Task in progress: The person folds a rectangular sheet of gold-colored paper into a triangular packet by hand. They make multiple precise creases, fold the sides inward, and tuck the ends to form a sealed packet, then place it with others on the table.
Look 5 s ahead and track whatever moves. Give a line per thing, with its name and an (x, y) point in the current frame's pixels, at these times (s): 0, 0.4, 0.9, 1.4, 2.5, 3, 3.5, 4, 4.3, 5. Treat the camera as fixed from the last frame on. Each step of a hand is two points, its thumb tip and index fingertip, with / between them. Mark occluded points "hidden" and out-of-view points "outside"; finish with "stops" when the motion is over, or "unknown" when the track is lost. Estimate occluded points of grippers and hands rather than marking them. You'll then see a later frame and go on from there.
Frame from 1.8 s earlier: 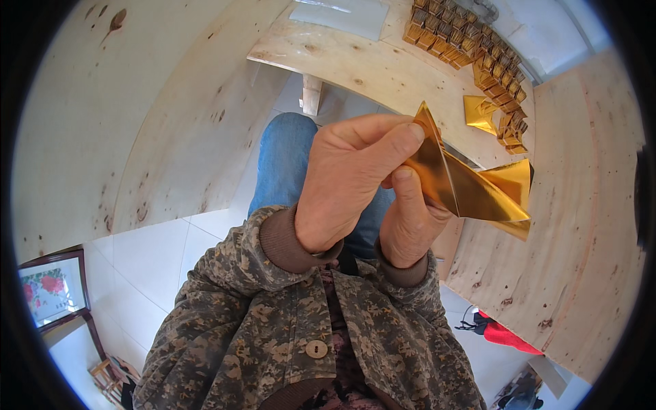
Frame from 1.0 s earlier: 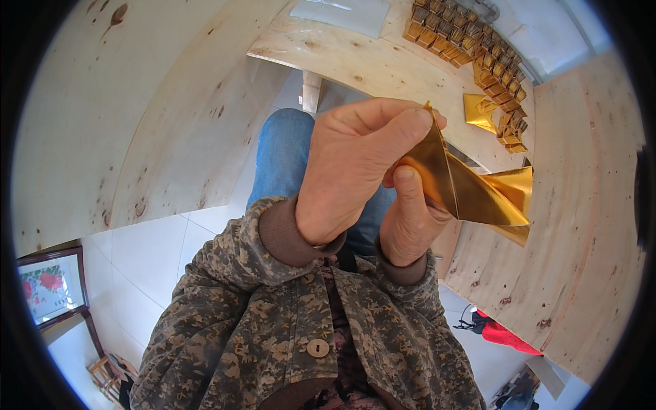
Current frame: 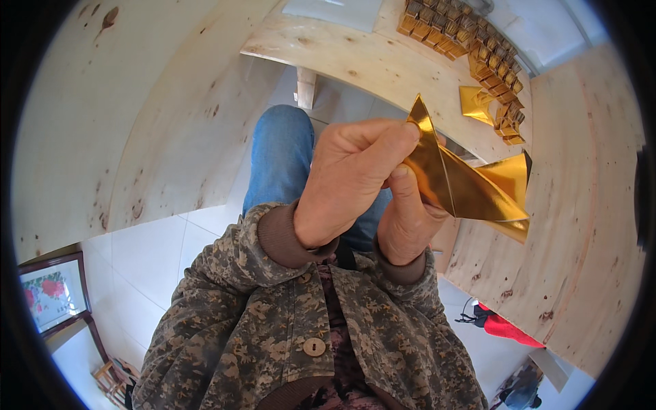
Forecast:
folded gold foil paper: (461, 182) (461, 183) (459, 184) (462, 215) (341, 137) (341, 105) (387, 98) (380, 104) (382, 112) (388, 128)
left hand: (409, 129)/(430, 137) (409, 126)/(434, 132) (399, 125)/(430, 138) (369, 145)/(378, 96) (397, 179)/(374, 99) (355, 134)/(374, 128) (382, 135)/(395, 134) (361, 119)/(379, 129) (356, 124)/(375, 130) (361, 143)/(379, 147)
right hand: (397, 173)/(417, 140) (396, 171)/(416, 138) (392, 173)/(410, 143) (416, 144)/(426, 133) (395, 155)/(413, 123) (401, 143)/(399, 137) (424, 144)/(411, 147) (431, 145)/(415, 142) (459, 157)/(445, 144) (461, 164)/(445, 169)

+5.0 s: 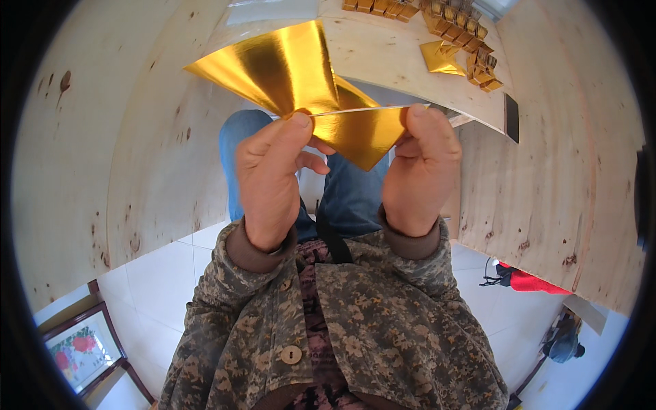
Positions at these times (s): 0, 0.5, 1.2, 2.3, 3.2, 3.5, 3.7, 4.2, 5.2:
folded gold foil paper: (320, 97) (323, 91) (322, 78) (330, 42) (320, 37) (337, 43) (336, 49) (336, 59) (336, 60)
left hand: (295, 120)/(320, 120) (304, 111)/(327, 116) (309, 98)/(323, 104) (318, 47)/(325, 52) (313, 40)/(319, 42) (317, 38)/(324, 27) (319, 47)/(326, 37) (323, 62)/(329, 51) (323, 76)/(323, 69)
right hand: (414, 112)/(397, 122) (424, 102)/(401, 106) (355, 122)/(344, 121) (350, 69)/(341, 78) (354, 64)/(350, 65) (376, 61)/(382, 50) (364, 70)/(369, 44) (350, 74)/(343, 61) (352, 76)/(348, 67)

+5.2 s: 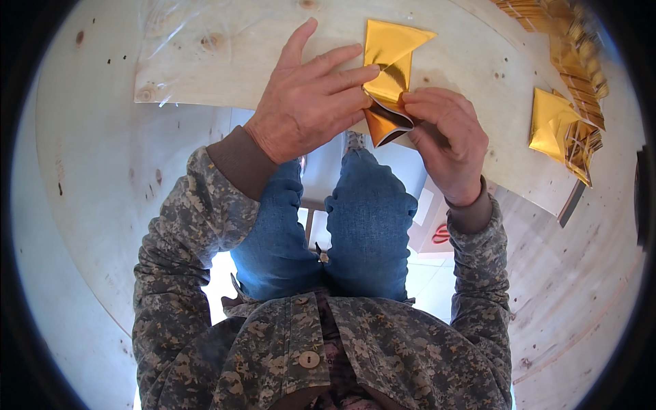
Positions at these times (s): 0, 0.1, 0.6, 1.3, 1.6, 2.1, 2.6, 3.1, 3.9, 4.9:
folded gold foil paper: (388, 80) (389, 79) (390, 71) (391, 62) (394, 61) (395, 62) (394, 62) (394, 62) (394, 63) (389, 67)
left hand: (358, 109)/(360, 99) (354, 110)/(359, 100) (360, 104)/(362, 92) (365, 88)/(371, 57) (365, 88)/(375, 63) (363, 88)/(377, 64) (354, 82)/(375, 62) (354, 81)/(376, 59) (352, 81)/(374, 61) (350, 78)/(368, 59)
right hand: (411, 125)/(410, 112) (411, 123)/(411, 112) (407, 115)/(411, 97) (402, 94)/(411, 76) (403, 94)/(409, 77) (403, 94)/(408, 77) (402, 93)/(408, 77) (403, 93)/(408, 78) (405, 92)/(409, 76) (320, 175)/(352, 105)

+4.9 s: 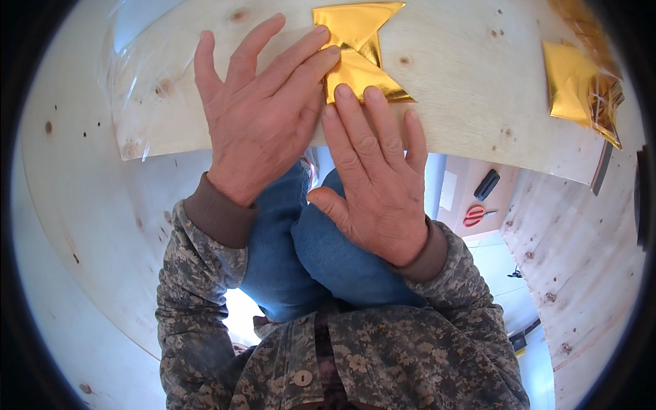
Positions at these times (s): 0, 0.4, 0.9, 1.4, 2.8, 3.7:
folded gold foil paper: (357, 56) (350, 58) (343, 58) (336, 60) (347, 56) (346, 58)
left hand: (316, 82)/(329, 54) (307, 83)/(323, 57) (296, 86)/(316, 58) (288, 85)/(307, 58) (292, 82)/(314, 58) (301, 83)/(324, 56)
right hand: (310, 198)/(324, 114) (315, 196)/(323, 119) (311, 188)/(326, 121) (312, 189)/(325, 122) (335, 177)/(342, 118) (340, 175)/(343, 118)

